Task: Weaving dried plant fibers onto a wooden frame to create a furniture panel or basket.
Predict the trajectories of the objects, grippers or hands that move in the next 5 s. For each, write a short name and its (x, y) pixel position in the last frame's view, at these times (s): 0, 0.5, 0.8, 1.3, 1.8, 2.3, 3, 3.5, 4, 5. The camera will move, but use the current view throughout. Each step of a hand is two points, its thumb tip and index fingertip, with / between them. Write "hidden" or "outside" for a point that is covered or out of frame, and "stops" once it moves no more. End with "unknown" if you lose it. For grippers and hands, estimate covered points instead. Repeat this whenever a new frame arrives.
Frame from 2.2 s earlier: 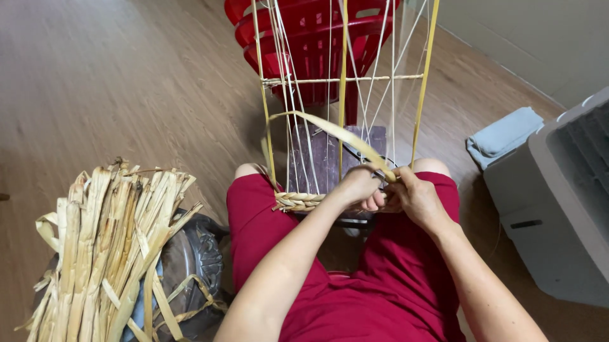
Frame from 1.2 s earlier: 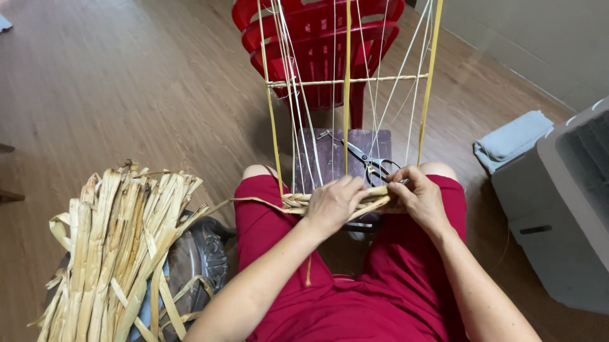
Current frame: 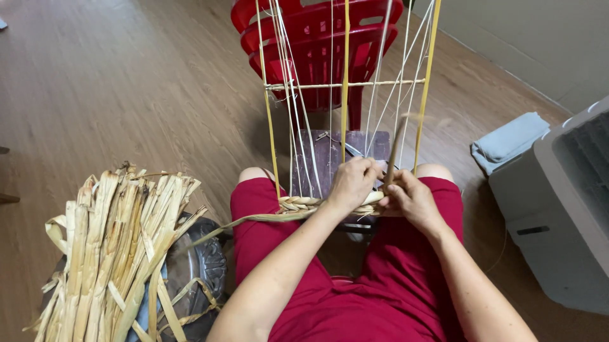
thin dried fiber strand: (257, 219) (260, 233) (259, 234) (287, 169) (315, 167) (231, 107) (248, 212) (236, 216) (244, 228) (309, 240)
left hand: (383, 166)/(379, 170) (356, 190)/(355, 187) (364, 214)/(373, 190) (379, 194)/(368, 184) (378, 162)/(374, 172) (359, 190)/(347, 156) (358, 205)/(353, 174) (356, 180)/(344, 170) (363, 175)/(364, 181) (303, 207)/(312, 201)
right hand: (390, 185)/(386, 181) (379, 188)/(380, 185) (390, 179)/(389, 174) (373, 188)/(376, 183) (380, 184)/(376, 185) (367, 192)/(365, 184) (374, 179)/(375, 179) (362, 191)/(363, 183) (370, 184)/(372, 181) (359, 186)/(364, 184)

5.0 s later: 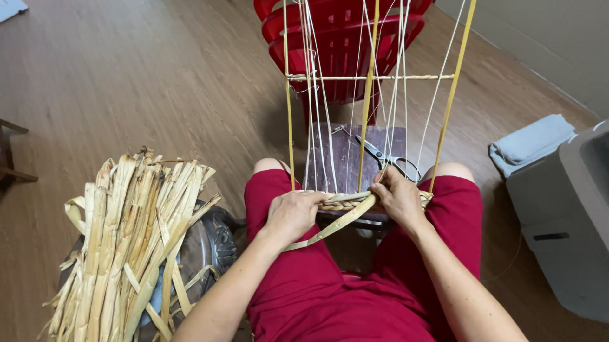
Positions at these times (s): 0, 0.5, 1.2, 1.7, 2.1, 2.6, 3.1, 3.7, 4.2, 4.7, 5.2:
thin dried fiber strand: (319, 237) (266, 251) (300, 162) (314, 168) (328, 177) (259, 203) (263, 202) (261, 203) (259, 205) (262, 205) (249, 209)
left hand: (315, 203)/(324, 198) (367, 226)/(357, 171) (364, 194)/(359, 189) (366, 173)/(360, 166) (305, 195)/(308, 190) (144, 219)/(111, 194) (132, 214)/(112, 186) (61, 266)/(41, 219) unknown
right hand: (372, 184)/(378, 183) (373, 180)/(375, 176) (365, 181)/(372, 175) (361, 184)/(363, 178) (368, 193)/(361, 178) (359, 185)/(359, 177) (364, 183)/(363, 178) stops

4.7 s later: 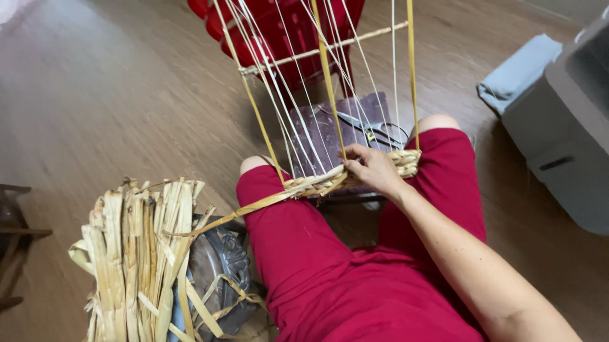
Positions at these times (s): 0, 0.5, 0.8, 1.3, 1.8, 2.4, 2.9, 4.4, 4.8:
thin dried fiber strand: (249, 208) (236, 216) (219, 225) (252, 226) (245, 239) (268, 233) (273, 233) (248, 246) (244, 219)
long wide dried fiber strand: hidden hidden hidden hidden hidden (179, 196) (125, 222) (213, 213) (207, 215)
left hand: outside/(156, 153) (326, 186)/(325, 170) (311, 174)/(305, 164) (328, 168)/(333, 173) (314, 188)/(308, 189) (193, 200)/(175, 196) outside (318, 177)/(317, 174) (302, 191)/(308, 178)
right hand: (345, 162)/(342, 153) (342, 162)/(338, 152) (330, 175)/(330, 168) (338, 169)/(338, 163) (327, 174)/(330, 167) (331, 173)/(335, 166) (334, 172)/(337, 162) (324, 163)/(328, 157) (318, 169)/(318, 160)

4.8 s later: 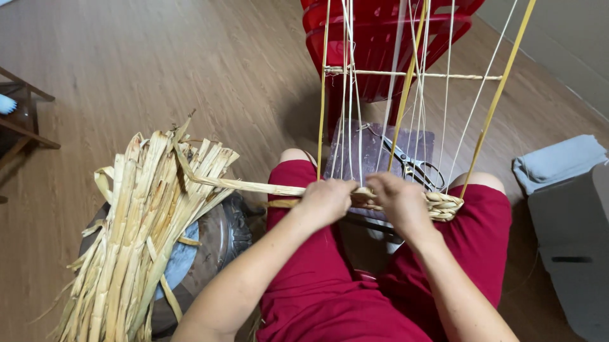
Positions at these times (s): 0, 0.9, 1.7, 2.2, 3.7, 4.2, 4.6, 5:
thin dried fiber strand: (282, 203) (310, 178) (289, 168) (286, 165) (324, 200) (339, 207) (336, 202) (307, 221)
long wide dried fiber strand: (249, 186) (262, 166) (248, 211) (250, 201) (253, 160) (235, 203) (235, 207) (303, 191)
left hand: (345, 197)/(354, 187) (357, 181)/(365, 176) (333, 183)/(325, 181) (347, 191)/(347, 185) (319, 146)/(325, 112) (338, 201)/(345, 187) (340, 191)/(332, 186) (303, 195)/(302, 196)
right hand: (373, 182)/(375, 174) (368, 183)/(373, 179) (365, 184)/(367, 176) (370, 176)/(370, 172) (355, 183)/(358, 179) (355, 192)/(355, 181) (354, 182)/(357, 178) (350, 189)/(349, 184)

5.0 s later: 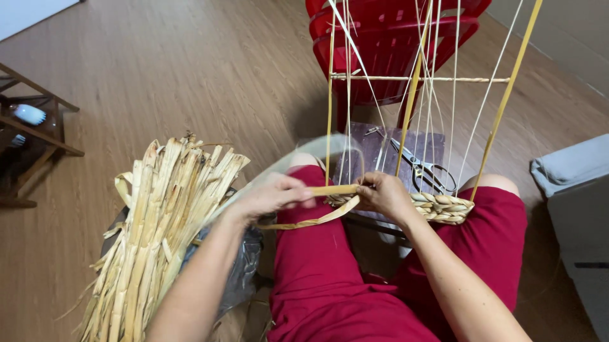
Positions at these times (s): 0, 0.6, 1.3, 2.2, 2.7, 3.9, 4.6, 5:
thin dried fiber strand: (314, 221) (339, 214) (317, 223) (232, 211) (301, 155) (274, 172) (301, 183) (316, 190)
long wide dried fiber strand: (309, 192) (272, 210) (244, 214) (250, 189) (245, 176) (248, 202) (279, 167) (223, 121)
left hand: (309, 196)/(309, 197) (348, 191)/(341, 191) (329, 198)/(327, 197) (345, 193)/(338, 182) (348, 182)/(344, 180) (330, 189)/(330, 183) (341, 160)/(342, 163) (288, 133)/(319, 133)
right hand: (356, 190)/(355, 185) (358, 186)/(360, 183) (362, 175)/(362, 178) (387, 148)/(382, 155) (350, 180)/(353, 179) (360, 159)/(359, 163) (350, 173)/(352, 168) (345, 177)/(343, 180)

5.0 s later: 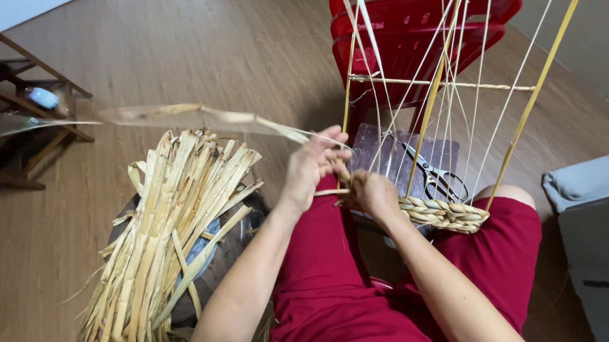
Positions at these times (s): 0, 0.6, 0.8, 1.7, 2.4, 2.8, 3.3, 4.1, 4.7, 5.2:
weaving frame with upright ribs and woven edge: (429, 106) (435, 104) (432, 100) (435, 103) (438, 104) (434, 104) (440, 107) stops
thin dried fiber strand: (325, 192) (296, 229) (325, 196) (307, 140) (327, 150) (314, 153) (319, 151) (316, 129) (299, 165) (306, 134)
long wide dried fiber strand: (238, 118) (224, 231) (218, 216) (257, 194) (321, 206) (279, 219) (265, 207) (274, 192) (342, 193) (362, 162)
left hand: (305, 134)/(335, 135) (328, 183)/(327, 184) (327, 175)/(329, 166) (337, 182)/(331, 181) (307, 171)/(310, 163) (322, 212)/(315, 199) (330, 180)/(330, 183) (323, 180)/(326, 183) (325, 179)/(328, 178) (341, 182)/(342, 179)
right hand: (356, 181)/(354, 184) (355, 177)/(357, 178) (352, 174)/(357, 175) (344, 174)/(349, 166) (338, 179)/(336, 174) (334, 174)/(332, 176) (337, 172)/(336, 174) (324, 172)/(326, 165) (320, 170)/(318, 167) (354, 157)/(363, 140)

